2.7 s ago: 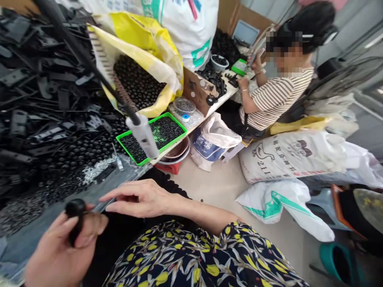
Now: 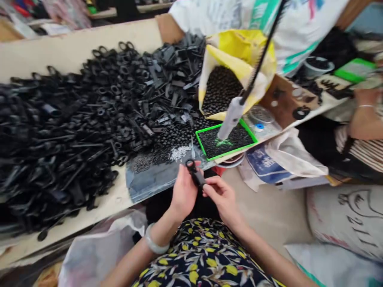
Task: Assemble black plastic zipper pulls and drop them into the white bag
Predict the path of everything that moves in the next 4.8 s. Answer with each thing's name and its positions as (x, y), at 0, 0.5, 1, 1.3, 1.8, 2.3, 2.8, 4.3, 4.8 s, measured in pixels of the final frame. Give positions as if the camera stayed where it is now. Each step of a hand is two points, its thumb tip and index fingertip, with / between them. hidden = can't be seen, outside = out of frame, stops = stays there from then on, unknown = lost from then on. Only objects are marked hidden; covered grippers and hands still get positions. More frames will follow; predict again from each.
black plastic zipper pull with ring end: (196, 175) (193, 176) (195, 174) (197, 175) (205, 184) (211, 210) (195, 199) hidden hidden
left hand: (182, 163)/(196, 164) (183, 167)/(199, 167) (202, 175)/(204, 167) (202, 178)/(208, 174) (209, 190)/(214, 193) (210, 222)/(214, 231) (199, 208)/(201, 214) unknown
right hand: (202, 186)/(201, 183) (198, 186)/(199, 180) (203, 189)/(202, 182) (202, 192)/(202, 185) (205, 191)/(204, 174) (203, 218)/(192, 202) (188, 209)/(180, 196) unknown

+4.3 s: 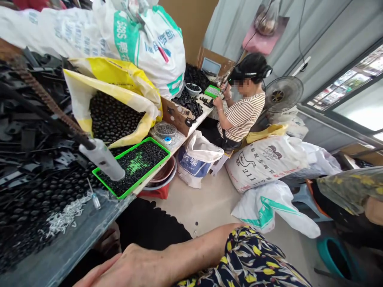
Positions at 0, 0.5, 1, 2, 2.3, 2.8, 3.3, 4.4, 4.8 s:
black plastic zipper pull with ring end: hidden hidden (14, 260) (10, 283) (14, 277) outside outside (11, 281) (17, 275)

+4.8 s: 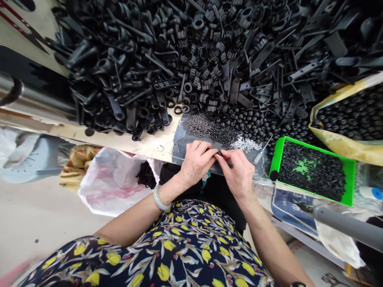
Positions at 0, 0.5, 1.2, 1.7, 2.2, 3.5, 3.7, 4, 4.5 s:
black plastic zipper pull with ring end: (215, 153) (215, 154) (214, 153) (215, 156) (225, 158) (222, 162) (226, 161) (220, 161) (221, 162)
gray electric screwdriver: (350, 226) (350, 226) (350, 226) (350, 226) (350, 226) (350, 226) (350, 226) (350, 226) outside
left hand: (214, 154)/(217, 151) (216, 154)/(216, 152) (218, 156)/(216, 151) (218, 160)/(219, 149) (230, 161)/(231, 155) stops
right hand: (219, 156)/(219, 153) (220, 158)/(220, 155) (218, 155)/(220, 156) (252, 165)/(248, 159) (243, 157)/(237, 155) (232, 161)/(231, 159) (240, 187)/(243, 176) (359, 257)/outside (302, 178)/(318, 154)

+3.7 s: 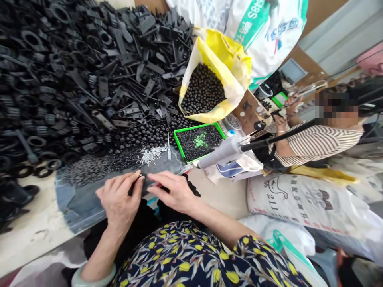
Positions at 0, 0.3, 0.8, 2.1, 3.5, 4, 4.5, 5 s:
gray electric screwdriver: (223, 151) (223, 151) (161, 150) (108, 163) (162, 171) stops
black plastic zipper pull with ring end: hidden hidden hidden hidden hidden hidden (64, 206) (100, 204)
left hand: (142, 177)/(141, 173) (142, 176)/(142, 173) (141, 176)/(142, 173) (139, 177)/(140, 178) (17, 241)/outside (12, 186)/(20, 180) (23, 221)/(32, 218) (103, 212)/(113, 198)
right hand: (151, 194)/(146, 184) (220, 176)/(226, 159) (148, 165)/(152, 144) (104, 170)/(124, 168) unknown

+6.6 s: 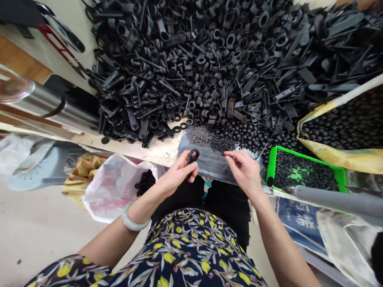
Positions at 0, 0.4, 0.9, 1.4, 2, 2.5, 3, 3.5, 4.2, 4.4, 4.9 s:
black plastic zipper pull with ring end: (192, 158) (208, 149) (208, 144) (200, 153) (203, 160) (204, 160) (208, 164) (208, 166) (218, 180) stops
flat black plastic tab: hidden hidden hidden hidden hidden hidden hidden hidden (245, 181) (241, 184) (237, 189)
left hand: (202, 162)/(198, 161) (209, 151)/(207, 155) (208, 147)/(205, 148) (217, 153)/(211, 158) (219, 161)/(214, 167) (220, 161)/(213, 168) (224, 164)/(219, 171) (225, 166)/(220, 175) (223, 185)/(228, 176) (224, 187)/(227, 180) (224, 186)/(225, 181)
right hand: (227, 157)/(223, 155) (220, 153)/(218, 154) (218, 153)/(217, 155) (223, 158)/(219, 156) (220, 163)/(216, 162) (222, 165)/(219, 161) (224, 170)/(221, 164) (223, 172)/(220, 166) (237, 175)/(235, 173) (233, 178)/(230, 175) (226, 183)/(222, 177)

